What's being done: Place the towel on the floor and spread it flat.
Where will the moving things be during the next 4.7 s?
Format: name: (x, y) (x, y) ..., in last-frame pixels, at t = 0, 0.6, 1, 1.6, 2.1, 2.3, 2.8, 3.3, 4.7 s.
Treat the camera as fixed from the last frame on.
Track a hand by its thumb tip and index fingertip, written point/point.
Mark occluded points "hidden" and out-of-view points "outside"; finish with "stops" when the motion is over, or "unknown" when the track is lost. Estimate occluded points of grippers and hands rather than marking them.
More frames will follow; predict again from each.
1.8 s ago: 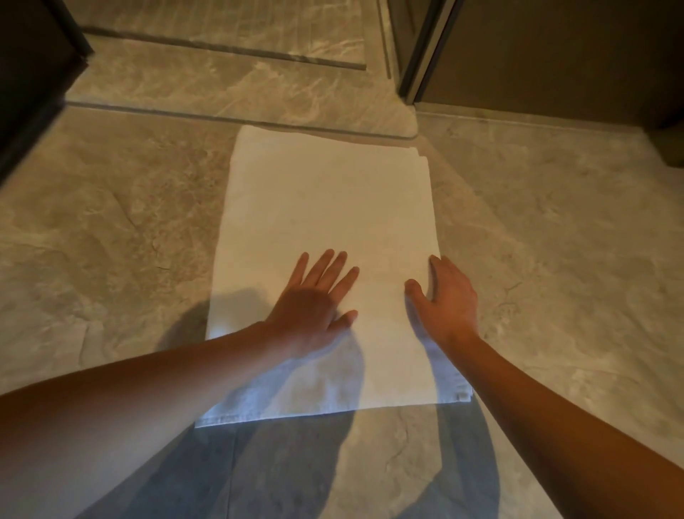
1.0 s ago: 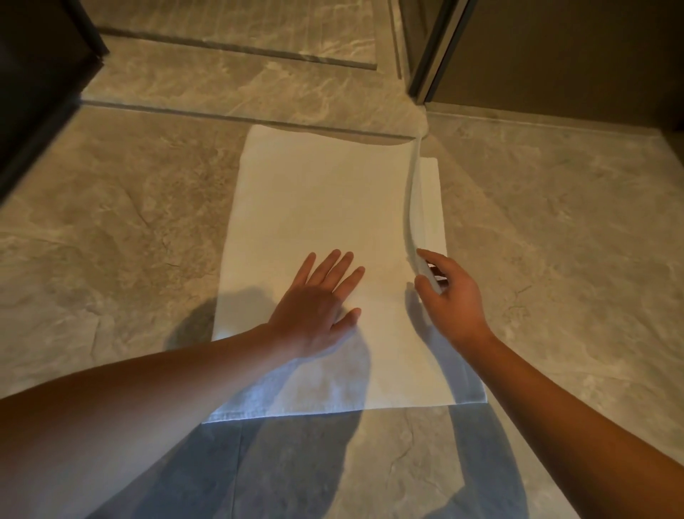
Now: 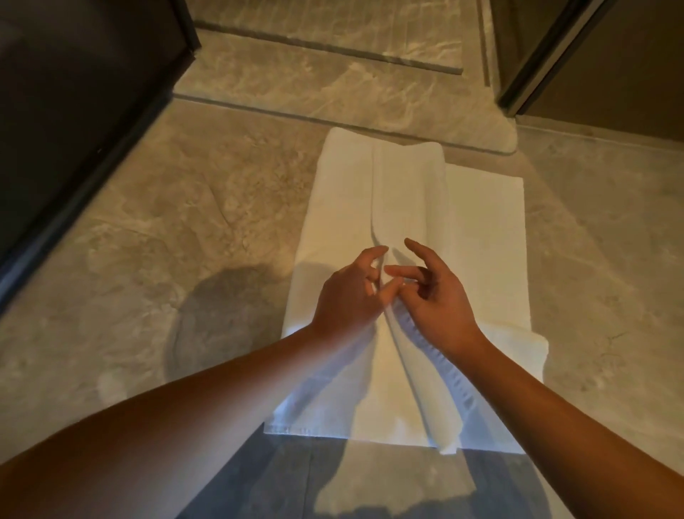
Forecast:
white towel: (411, 284) (408, 283) (409, 278) (416, 281) (403, 281) (398, 281) (373, 280) (368, 280) (301, 272)
left hand: (400, 279)/(388, 247) (375, 287)/(381, 263) (298, 263)/(307, 234) (298, 269)/(310, 252) (281, 257)/(286, 225) (378, 280)/(378, 243) (296, 274)/(297, 232) (355, 283)/(356, 245) (299, 268)/(297, 228)
right hand: (407, 284)/(404, 246) (450, 291)/(449, 264) (445, 292)/(442, 267) (415, 298)/(414, 264) (402, 295)/(406, 261) (389, 276)/(398, 243) (393, 280)/(405, 244) (392, 280)/(405, 243) (416, 295)/(431, 257)

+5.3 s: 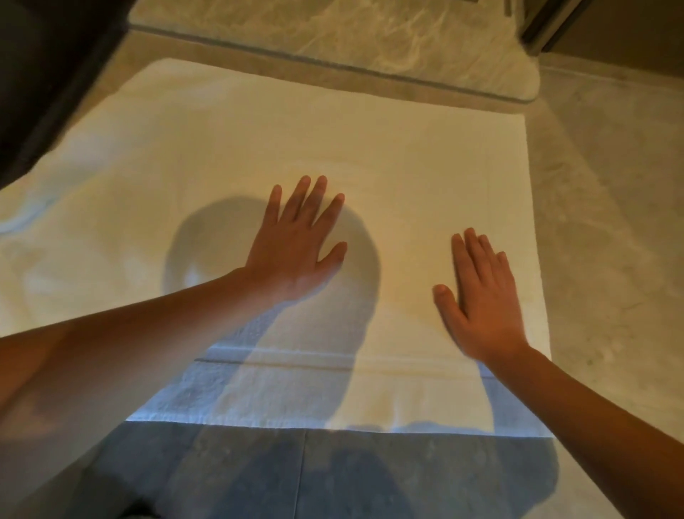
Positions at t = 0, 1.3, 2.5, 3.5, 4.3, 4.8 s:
white towel: (289, 238) (302, 238) (309, 240) (341, 279) (370, 306) (366, 306)
left hand: (339, 243)/(336, 196) (440, 373)/(439, 308) (376, 273)/(369, 215) (432, 327)/(432, 265) (458, 325)/(467, 269) (439, 255)/(431, 202)
right hand: (441, 283)/(460, 239) (476, 320)/(493, 275) (485, 365)/(497, 313) (489, 311)/(515, 272) (494, 303)/(525, 268) (495, 303)/(526, 267)

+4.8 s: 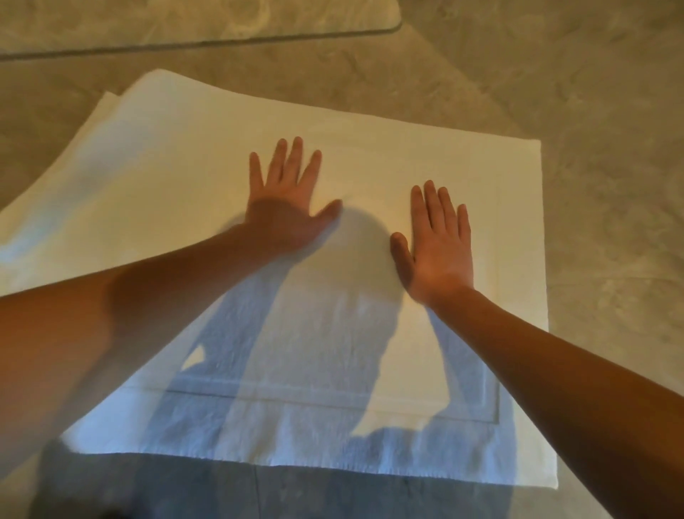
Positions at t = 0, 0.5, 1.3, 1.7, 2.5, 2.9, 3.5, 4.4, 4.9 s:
white towel: (283, 273) (280, 264) (280, 266) (284, 269) (277, 272) (281, 270) (272, 259) (270, 249) (269, 252)
left hand: (337, 203)/(318, 155) (332, 219)/(322, 170) (360, 346)/(364, 288) (356, 353)/(362, 296) (274, 265)/(263, 213) (231, 234)/(217, 193) (212, 230)/(201, 192) (145, 182)/(119, 139) (144, 195)/(127, 153)
right hand: (399, 232)/(421, 191) (443, 253)/(463, 213) (465, 335)/(483, 288) (395, 317)/(418, 267) (304, 219)/(323, 175) (266, 221)/(272, 171) (241, 220)/(246, 172) (231, 201)/(246, 155) (279, 187)/(307, 148)

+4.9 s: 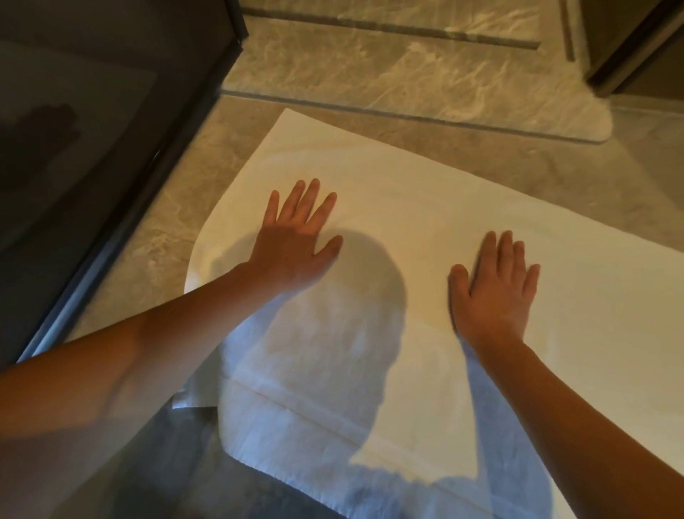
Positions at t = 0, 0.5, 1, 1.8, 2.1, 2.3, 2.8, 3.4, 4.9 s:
white towel: (433, 326) (429, 324) (431, 325) (435, 337) (445, 341) (447, 342) (444, 337) (428, 322) (414, 320)
left hand: (336, 239)/(329, 197) (401, 270)/(395, 222) (400, 269)/(394, 223) (396, 269)/(395, 221) (396, 270)/(394, 223) (393, 270)/(389, 228) (344, 340)/(341, 296) (260, 333)/(237, 286) (247, 316)/(234, 268)
right hand: (464, 269)/(498, 237) (462, 267)/(494, 235) (531, 299)/(560, 267) (585, 367)/(612, 324) (493, 336)/(513, 293) (428, 335)/(446, 290) (363, 330)/(367, 284) (356, 330)/(362, 284) (357, 330)/(361, 284)

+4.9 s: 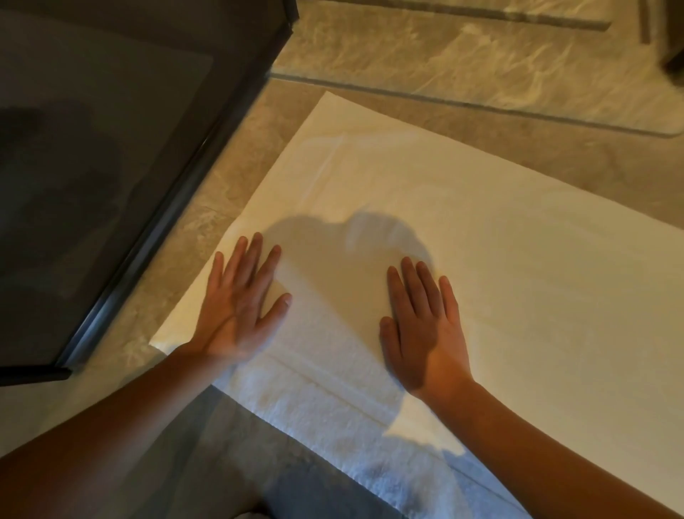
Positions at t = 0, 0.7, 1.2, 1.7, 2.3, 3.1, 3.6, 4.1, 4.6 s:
white towel: (449, 310) (450, 309) (443, 314) (473, 330) (499, 342) (492, 336) (484, 339) (476, 338) (470, 339)
left hand: (286, 293)/(276, 247) (301, 244)/(293, 204) (365, 312)/(371, 264) (392, 384)/(404, 329) (476, 493)/(476, 385) outside/(489, 413) outside/(488, 416) (508, 351)/(514, 292) (432, 252)/(429, 203)
right hand: (391, 315)/(398, 271) (390, 314)/(396, 269) (393, 334)/(406, 289) (461, 443)/(488, 388) (499, 475)/(525, 416) (559, 511)/(586, 452) outside (618, 423)/(672, 379) (564, 340)/(604, 304)

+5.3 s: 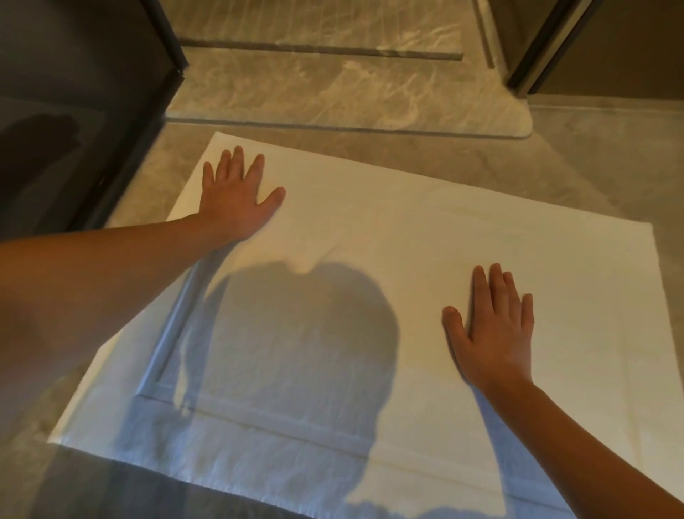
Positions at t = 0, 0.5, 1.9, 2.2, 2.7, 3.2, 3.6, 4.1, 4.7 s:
white towel: (390, 326) (388, 320) (375, 266) (372, 263) (368, 265) (371, 268) (371, 268) (382, 268) (360, 267)
left hand: (279, 190)/(258, 156) (329, 273)/(315, 226) (293, 241)/(273, 196) (292, 239)/(271, 195) (292, 242)/(271, 198) (290, 243)/(269, 198) (375, 313)/(368, 261) (278, 315)/(261, 269) (263, 332)/(246, 288)
right hand: (454, 307)/(483, 270) (453, 307)/(482, 269) (428, 241)/(449, 205) (426, 238)/(448, 202) (427, 241)/(447, 204) (395, 264)/(417, 225) (395, 265)/(417, 224) (396, 265)/(418, 226) (478, 337)/(493, 290)

